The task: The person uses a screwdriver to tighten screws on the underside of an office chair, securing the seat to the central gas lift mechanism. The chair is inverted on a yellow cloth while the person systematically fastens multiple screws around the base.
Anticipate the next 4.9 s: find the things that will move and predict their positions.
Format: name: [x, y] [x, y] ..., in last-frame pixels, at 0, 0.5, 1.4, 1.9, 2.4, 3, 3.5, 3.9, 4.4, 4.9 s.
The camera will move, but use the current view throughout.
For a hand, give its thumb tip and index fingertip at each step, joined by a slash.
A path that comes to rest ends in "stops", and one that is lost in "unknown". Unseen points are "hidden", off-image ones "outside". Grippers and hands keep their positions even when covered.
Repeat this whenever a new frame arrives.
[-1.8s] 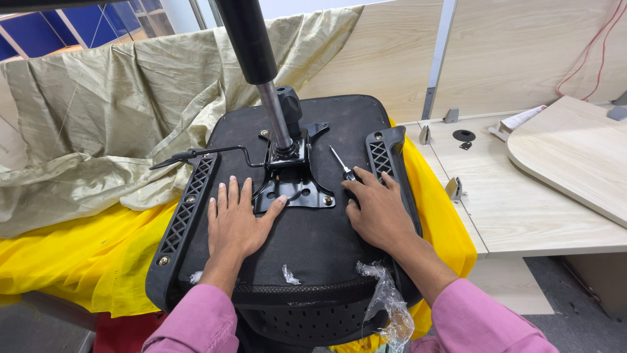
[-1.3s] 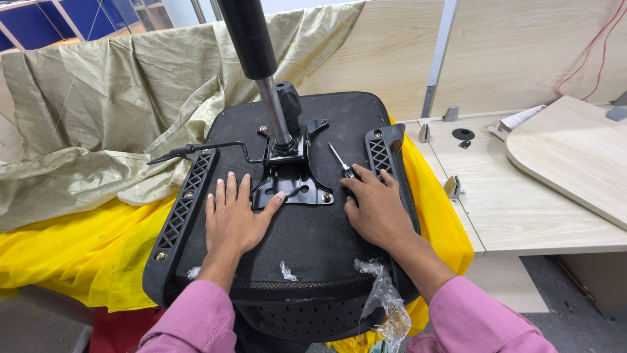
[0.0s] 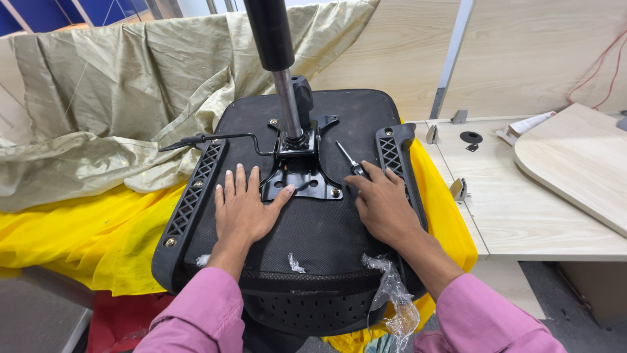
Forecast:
black-handled screwdriver: [357, 169] [400, 163] [390, 181] [455, 118] [430, 91] [416, 96] [407, 83] [401, 88] [395, 90] [391, 90]
left hand: [291, 189]/[253, 168] [305, 206]/[253, 181] [340, 212]/[294, 189] [353, 157]/[336, 150] [384, 138]/[382, 126] [385, 133]/[386, 130] [379, 136]/[383, 132] stops
right hand: [362, 195]/[348, 178] [419, 159]/[423, 155] [403, 191]/[406, 177] [483, 118]/[474, 110] [438, 65]/[459, 43] [415, 24]/[415, 48] outside/[418, 40] [412, 9]/[404, 49] [404, 14]/[398, 51] [386, 37]/[383, 46]

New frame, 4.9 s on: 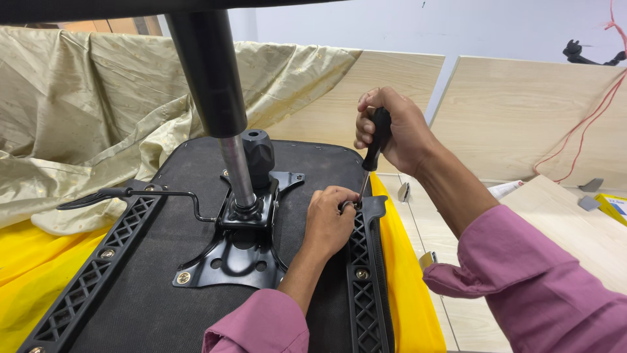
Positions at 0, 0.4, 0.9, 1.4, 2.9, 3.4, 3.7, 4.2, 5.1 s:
left hand: [351, 203]/[358, 199] [356, 205]/[359, 203] [363, 206]/[356, 204] [367, 205]/[359, 201] [370, 181]/[365, 170] [374, 237]/[346, 192] [373, 230]/[358, 202] [374, 226]/[356, 202] [371, 189]/[372, 184]
right hand: [371, 98]/[366, 107] [378, 87]/[374, 113] [364, 119]/[383, 101] [373, 124]/[394, 102] [369, 134]/[360, 114] [366, 141]/[362, 106] [367, 134]/[367, 99] [351, 143]/[380, 108] [369, 136]/[363, 103]

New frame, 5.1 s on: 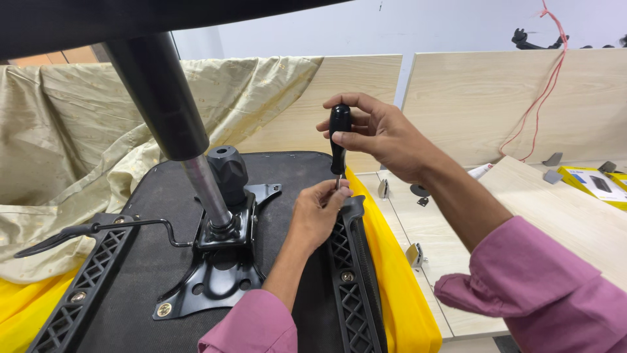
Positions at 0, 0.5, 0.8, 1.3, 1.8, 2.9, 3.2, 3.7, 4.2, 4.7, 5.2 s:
left hand: [347, 190]/[347, 184] [346, 191]/[342, 192] [344, 191]/[340, 190] [346, 186]/[339, 185] [346, 187]/[338, 184] [359, 232]/[327, 216] [357, 227]/[336, 202] [350, 216]/[339, 208] stops
right hand: [334, 139]/[325, 106] [318, 127]/[314, 106] [318, 132]/[314, 108] [331, 138]/[331, 102] [328, 133]/[326, 108] [336, 130]/[337, 106] [338, 119]/[332, 99] [340, 124]/[349, 108] [341, 124]/[343, 101] [343, 124]/[346, 102] [342, 128]/[352, 108]

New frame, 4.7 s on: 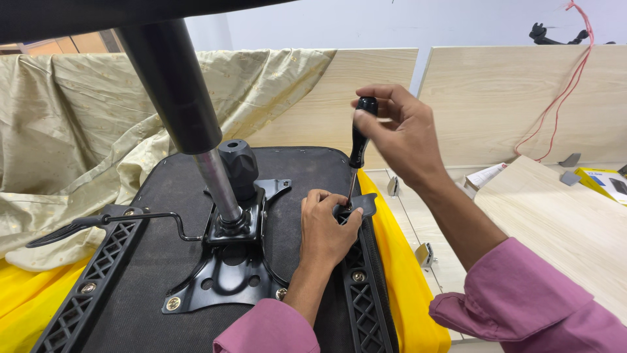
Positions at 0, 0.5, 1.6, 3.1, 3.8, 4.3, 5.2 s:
left hand: [359, 213]/[348, 205] [360, 214]/[346, 203] [360, 212]/[344, 204] [358, 192]/[348, 184] [357, 185]/[352, 186] [356, 188]/[352, 188] [357, 191]/[353, 186]
right hand: [356, 118]/[359, 96] [355, 122]/[365, 102] [355, 117]/[365, 94] [344, 107]/[340, 89] [340, 123]/[339, 93] [352, 115]/[347, 88] [348, 120]/[349, 94]

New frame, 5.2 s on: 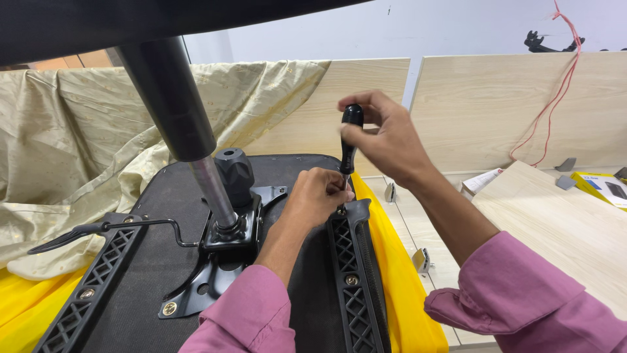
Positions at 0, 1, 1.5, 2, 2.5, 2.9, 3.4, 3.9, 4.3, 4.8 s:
black-handled screwdriver: [348, 160] [370, 149] [396, 211] [412, 218] [415, 197] [363, 158] [351, 164] [349, 162] [352, 159] [343, 163]
left hand: [351, 196]/[348, 191] [363, 231]/[330, 215] [360, 226]/[336, 204] [367, 220]/[339, 210] [357, 210]/[337, 193] [329, 207]/[331, 191] [340, 200]/[345, 194] [339, 197]/[346, 190] [341, 197]/[347, 187] [349, 193]/[353, 186]
right hand: [340, 127]/[341, 103] [376, 111]/[395, 88] [433, 199]/[432, 207] [461, 214]/[444, 222] [435, 187]/[464, 176] [348, 134]/[371, 99] [335, 144]/[356, 108] [336, 141]/[354, 108] [339, 138]/[355, 106] [330, 146]/[328, 106]

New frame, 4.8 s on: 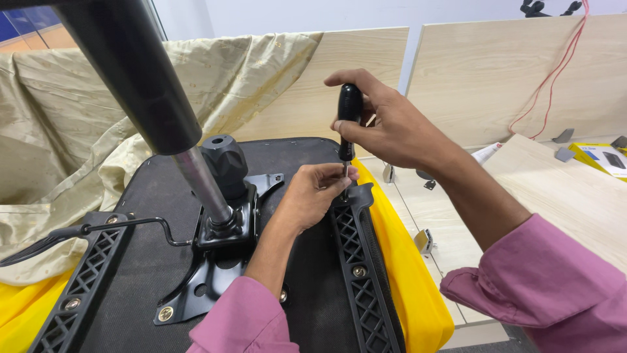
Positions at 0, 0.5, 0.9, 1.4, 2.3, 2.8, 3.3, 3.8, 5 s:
left hand: [352, 178]/[356, 169] [353, 171]/[350, 167] [357, 175]/[352, 159] [356, 175]/[353, 170] [356, 175]/[353, 169] [352, 176]/[349, 169] [353, 175]/[345, 170] [357, 181]/[342, 171] [358, 181]/[342, 175]
right hand: [331, 127]/[328, 80] [334, 110]/[321, 84] [335, 109]/[331, 78] [336, 110]/[329, 71] [335, 111]/[325, 71] [336, 105]/[333, 80] [333, 118]/[341, 82] [343, 111]/[347, 81] [334, 118]/[341, 86]

